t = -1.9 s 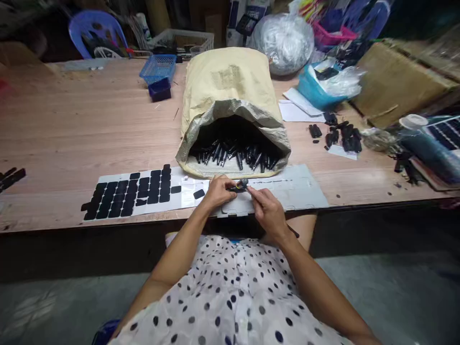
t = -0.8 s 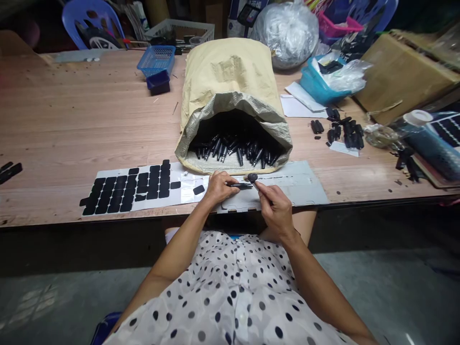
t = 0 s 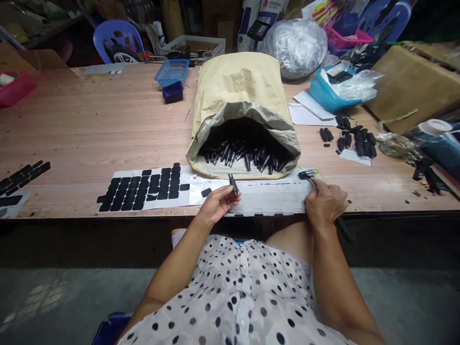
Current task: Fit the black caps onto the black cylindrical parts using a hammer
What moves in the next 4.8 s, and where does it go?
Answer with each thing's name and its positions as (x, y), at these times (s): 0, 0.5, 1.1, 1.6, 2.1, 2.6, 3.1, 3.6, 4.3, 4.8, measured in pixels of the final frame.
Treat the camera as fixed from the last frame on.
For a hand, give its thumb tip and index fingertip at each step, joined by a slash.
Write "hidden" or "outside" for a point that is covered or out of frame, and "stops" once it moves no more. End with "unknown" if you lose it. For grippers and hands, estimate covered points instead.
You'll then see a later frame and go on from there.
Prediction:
small hammer with black handle: (321, 195) (329, 202) stops
black cylindrical part: (233, 185) (239, 195) (240, 209) (241, 213) (245, 208) (242, 209) stops
left hand: (235, 187)/(235, 189) (242, 195)/(239, 193) (240, 211)/(237, 207) (240, 213)/(239, 212) (244, 206)/(242, 209) (242, 209)/(243, 206) (240, 212)/(238, 200) (240, 210)/(239, 204) (243, 212)/(241, 206) (246, 216)/(240, 211)
right hand: (316, 186)/(310, 180) (240, 201)/(239, 199) (235, 212)/(238, 215) (239, 215)/(245, 224) (239, 211)/(244, 214) (242, 213)/(243, 214) (241, 211)/(246, 213) (240, 212)/(247, 214) (240, 212)/(243, 213) (239, 213)/(251, 219)

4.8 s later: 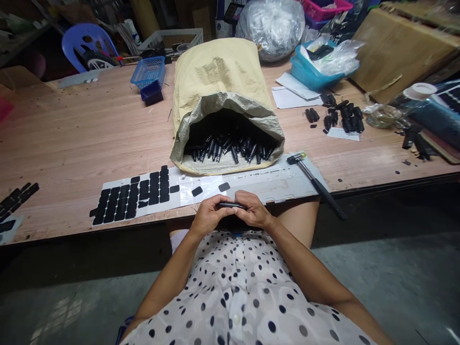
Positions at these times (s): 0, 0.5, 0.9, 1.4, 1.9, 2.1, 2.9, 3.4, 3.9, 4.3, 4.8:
small hammer with black handle: (316, 183) (316, 183) (316, 183) (316, 183) (316, 183) (316, 183) (317, 186) (315, 184) (309, 184) (260, 200) (259, 203)
black cylindrical part: (234, 154) (234, 154) (234, 154) (234, 154) (234, 154) (234, 154) (234, 154) (234, 155) (233, 184) stops
left hand: (237, 210)/(232, 205) (229, 196)/(231, 201) (228, 194)/(231, 203) (228, 189)/(227, 208) (229, 190)/(228, 212) (231, 192)/(227, 212) (238, 222)/(236, 221) (240, 162)/(237, 164) (231, 187)/(233, 183) (236, 188)/(238, 181) (236, 187)/(237, 184)
right hand: (230, 208)/(244, 211) (232, 209)/(239, 207) (231, 206)/(238, 206) (231, 207)/(235, 206) (230, 208)/(235, 210) (230, 207)/(240, 211) (291, 172)/(290, 170) (298, 174)/(302, 166) (298, 175)/(294, 173) (250, 192)/(242, 182) (247, 195)/(236, 184)

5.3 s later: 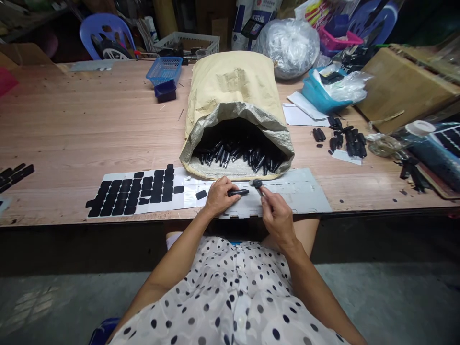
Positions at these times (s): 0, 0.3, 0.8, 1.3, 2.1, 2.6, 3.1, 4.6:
small hammer with black handle: (272, 208) (294, 203) (293, 200) (293, 200) (293, 201) (293, 201) (291, 202) (296, 206)
black cylindrical part: (238, 193) (237, 193) (239, 231) hidden hidden hidden hidden hidden
black cylindrical part: hidden hidden hidden hidden (219, 154) (223, 176) (237, 194) (238, 195)
left hand: (238, 195)/(238, 191) (237, 196)/(238, 192) (236, 233)/(237, 230) (238, 235)/(238, 228) (221, 164)/(222, 164) (223, 177)/(225, 175) (240, 197)/(240, 192) (241, 197)/(239, 194)
right hand: (263, 198)/(256, 186) (279, 188)/(272, 181) (275, 190)/(269, 181) (275, 190)/(270, 182) (273, 189)/(269, 182) (274, 189)/(270, 182) (276, 190)/(271, 178) (278, 192)/(271, 185)

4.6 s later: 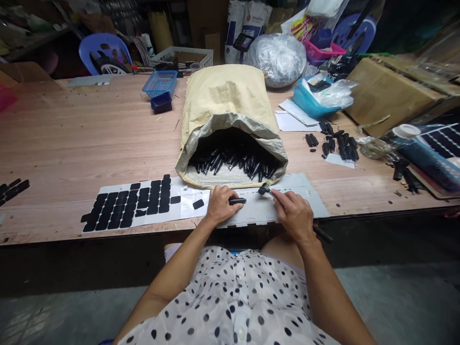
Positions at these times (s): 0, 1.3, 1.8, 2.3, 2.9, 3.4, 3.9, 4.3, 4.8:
small hammer with black handle: (293, 212) (297, 201) (297, 200) (298, 200) (297, 199) (297, 200) (296, 203) (271, 215) (276, 213)
black cylindrical part: (236, 201) (245, 242) hidden hidden hidden hidden hidden hidden hidden
black cylindrical part: hidden hidden hidden hidden (218, 165) (227, 186) (235, 202) stops
left hand: (239, 204)/(237, 201) (246, 247)/(243, 242) (242, 244)/(243, 241) (242, 244)/(243, 241) (220, 170)/(218, 166) (227, 188)/(226, 186) (235, 205)/(236, 200) stops
right hand: (275, 198)/(269, 190) (279, 193)/(274, 188) (279, 193)/(274, 188) (279, 193)/(274, 187) (279, 193)/(273, 187) (278, 193)/(273, 187) (278, 194)/(272, 188) (254, 205)/(244, 199) (259, 204)/(250, 197)

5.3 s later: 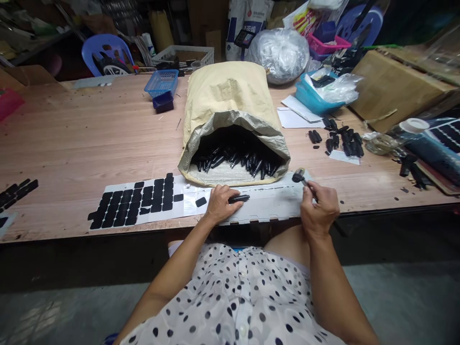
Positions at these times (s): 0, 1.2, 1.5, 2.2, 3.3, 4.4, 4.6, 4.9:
small hammer with black handle: (316, 199) (320, 198) (320, 199) (318, 197) (321, 197) (276, 212) (283, 210) (325, 196)
black cylindrical part: hidden hidden hidden (222, 175) (237, 195) stops
left hand: (240, 202)/(240, 196) (245, 240)/(243, 237) (247, 220)/(249, 215) (223, 179)/(222, 178) (237, 197)/(238, 194) stops
right hand: (305, 187)/(302, 181) (304, 184)/(302, 178) (303, 184)/(301, 179) (301, 183)/(301, 178) (305, 183)/(303, 178) (263, 202)/(251, 194) (269, 199)/(260, 190) (315, 182)/(312, 174)

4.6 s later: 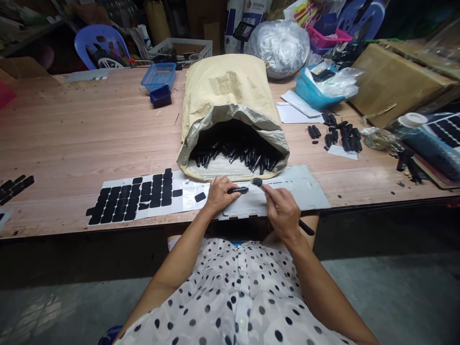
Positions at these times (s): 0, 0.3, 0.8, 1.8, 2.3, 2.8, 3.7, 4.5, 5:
small hammer with black handle: (282, 205) (322, 191) (318, 194) (317, 192) (317, 192) (317, 192) (269, 206) (308, 195) (317, 194)
black cylindrical part: (237, 191) (237, 191) (246, 214) hidden hidden hidden hidden hidden hidden
black cylindrical part: hidden hidden hidden (207, 157) (219, 172) (234, 191) (235, 190) stops
left hand: (238, 193)/(239, 189) (238, 194)/(239, 190) (246, 217)/(245, 213) (207, 160)/(205, 159) (218, 175)/(217, 173) (234, 193)/(236, 189) (237, 193)/(240, 190) (237, 193)/(238, 189) (234, 187)/(237, 189)
right hand: (268, 194)/(259, 185) (313, 177)/(310, 170) (306, 179)/(305, 171) (303, 178)/(303, 171) (303, 177)/(303, 171) (304, 178)/(303, 171) (252, 196)/(244, 187) (297, 180)/(294, 174) (303, 178)/(301, 173)

